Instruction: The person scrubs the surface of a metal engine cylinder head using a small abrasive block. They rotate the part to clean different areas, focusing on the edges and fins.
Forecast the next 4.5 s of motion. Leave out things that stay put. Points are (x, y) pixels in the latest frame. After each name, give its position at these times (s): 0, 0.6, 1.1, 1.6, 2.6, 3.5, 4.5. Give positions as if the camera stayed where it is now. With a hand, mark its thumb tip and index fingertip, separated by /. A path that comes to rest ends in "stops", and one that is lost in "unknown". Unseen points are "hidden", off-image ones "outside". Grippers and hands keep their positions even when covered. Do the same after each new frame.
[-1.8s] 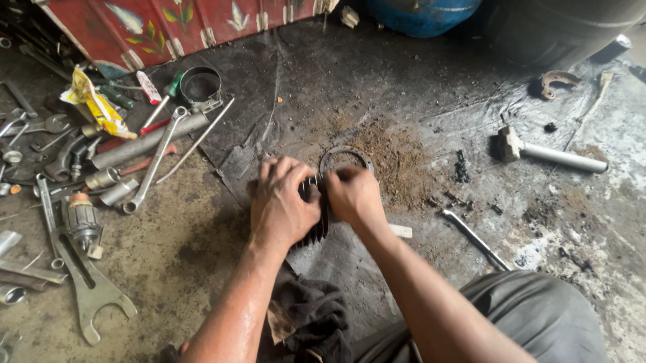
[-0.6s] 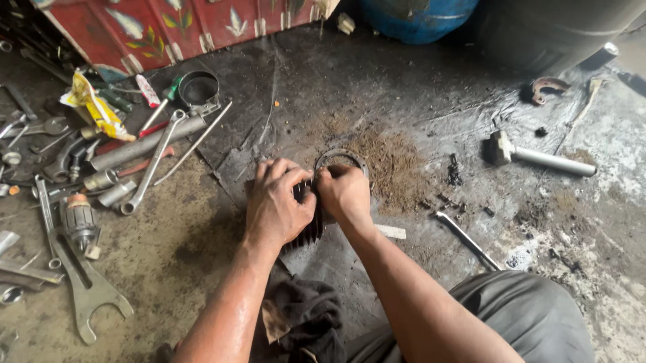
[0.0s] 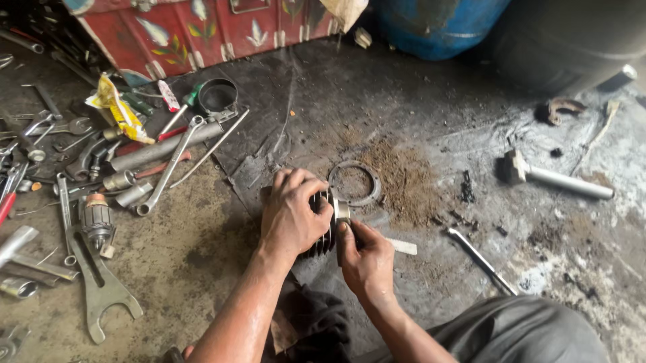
right hand: (341, 217)/(342, 211) (339, 176)/(339, 178) (340, 188)/(343, 186) (339, 212)/(341, 213) (342, 223)/(344, 208) (338, 172)/(338, 170) (340, 187)/(344, 181)

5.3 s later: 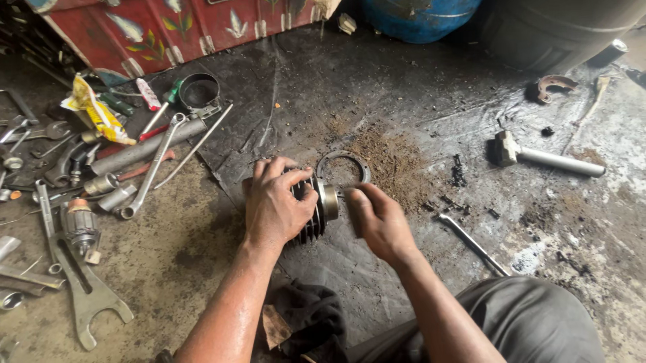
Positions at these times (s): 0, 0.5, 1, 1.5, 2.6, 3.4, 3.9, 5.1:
finned metal engine cylinder: (301, 207) (302, 212) (305, 211) (305, 224) (298, 221) (301, 217) stops
reddish-brown sandpaper piece: (353, 214) (353, 221) (352, 228) (352, 236) (326, 222) (342, 210) hidden hidden
left hand: (306, 189)/(305, 179) (310, 191)/(308, 179) (318, 198)/(310, 184) (316, 229)/(315, 202) (313, 222)/(312, 202) (309, 207)/(312, 193) (309, 210)/(311, 193) (315, 214)/(314, 196)
right hand: (354, 193)/(349, 185) (327, 177)/(331, 178) (324, 178)/(326, 180) (353, 206)/(357, 207) (326, 195)/(336, 204) (344, 218)/(347, 219) (329, 203)/(331, 208) (328, 191)/(335, 202)

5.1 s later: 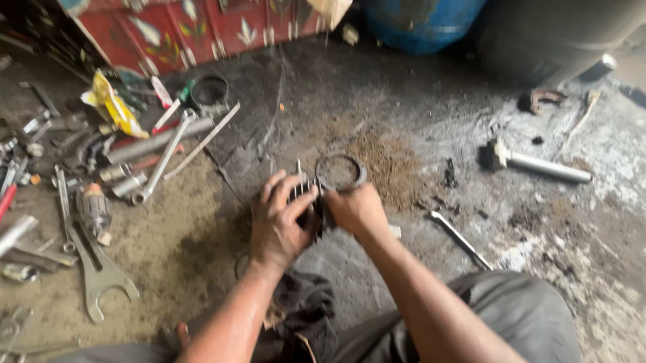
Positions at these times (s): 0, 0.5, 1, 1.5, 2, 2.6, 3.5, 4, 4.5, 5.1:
reddish-brown sandpaper piece: hidden (353, 187) (337, 198) (333, 196) (328, 201) (332, 201) (345, 198) (368, 279) stops
flat pale scraper strip: (395, 231) (395, 231) hidden hidden hidden hidden hidden (382, 223) (363, 189) (330, 189)
left hand: (314, 212)/(314, 196) (307, 214)/(311, 198) (307, 217)/(317, 200) (308, 219)/(316, 204) (308, 220)/(316, 204) (309, 220)/(317, 205) (306, 221)/(316, 205) (297, 224)/(300, 188) (298, 211)/(294, 181) (297, 204)/(298, 177)
right hand: (328, 193)/(334, 204) (358, 189)/(349, 183) (348, 201)/(332, 199) (346, 200)/(327, 205) (345, 206)/(328, 202) (340, 204)/(332, 200) (345, 205)/(333, 200) (376, 237)/(377, 235) (358, 208)/(352, 189) (328, 198)/(316, 198)

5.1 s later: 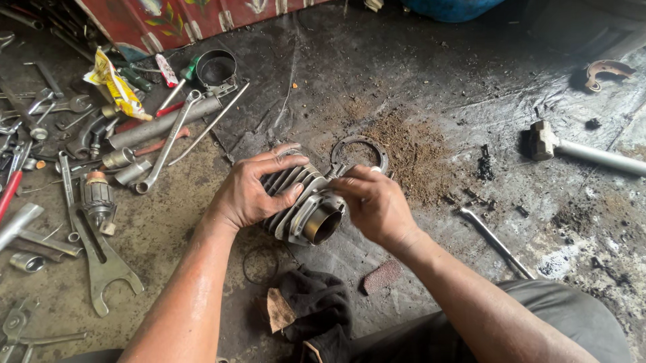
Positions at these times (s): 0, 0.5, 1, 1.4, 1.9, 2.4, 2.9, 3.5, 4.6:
finned metal engine cylinder: (301, 204) (296, 202) (300, 199) (296, 201) (299, 201) (299, 200) (300, 199) (299, 187) (301, 187)
flat pale scraper strip: (328, 190) (337, 182) (346, 174) (348, 182) (350, 190) (336, 188) (338, 186) (341, 185) (336, 191)
left hand: (302, 191)/(304, 161) (304, 194)/(305, 164) (296, 187)/(297, 157) (304, 192)/(304, 164) (301, 191)/(302, 161) (297, 189)/(297, 160) (299, 193)/(298, 150) (296, 174)/(280, 167) (302, 174)/(287, 167)
right hand: (338, 185)/(325, 185) (333, 201)/(308, 201) (360, 177)/(348, 174) (337, 201)/(314, 200) (366, 188)/(352, 189) (353, 188)/(338, 184) (349, 189)/(336, 185) (352, 185)/(350, 188) (339, 194)/(338, 203)

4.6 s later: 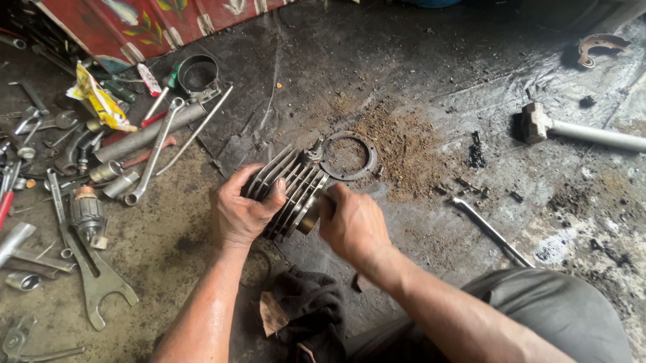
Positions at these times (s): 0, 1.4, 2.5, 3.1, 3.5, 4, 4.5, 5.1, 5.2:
left hand: (286, 182)/(273, 175) (293, 186)/(279, 175) (295, 186)/(278, 177) (296, 188)/(279, 180) (295, 187)/(278, 179) (295, 187)/(278, 180) (296, 188)/(278, 178) (264, 178)/(253, 186) (261, 179)/(254, 183)
right hand: (328, 199)/(328, 208) (330, 196)/(335, 209) (326, 210)/(327, 214) (334, 208)/(338, 220) (331, 211)/(334, 217) (327, 210)/(329, 222) (321, 209)/(326, 221) (334, 204)/(328, 200) (341, 193)/(333, 184)

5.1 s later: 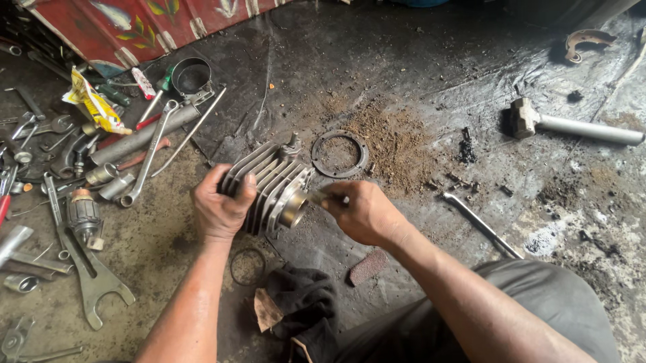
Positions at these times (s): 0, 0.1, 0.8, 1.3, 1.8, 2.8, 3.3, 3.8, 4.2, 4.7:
flat pale scraper strip: (317, 198) (322, 185) hidden hidden hidden hidden hidden hidden hidden hidden
left hand: (254, 175)/(244, 183) (251, 176)/(245, 180) (264, 182)/(253, 180) (268, 184)/(256, 180) stops
right hand: (323, 199)/(317, 195) (330, 188)/(322, 180) (309, 190)/(314, 194) (313, 191)/(318, 196) (315, 193)/(321, 200) (319, 191)/(322, 192) (320, 193)/(324, 192) (317, 190)/(319, 196) stops

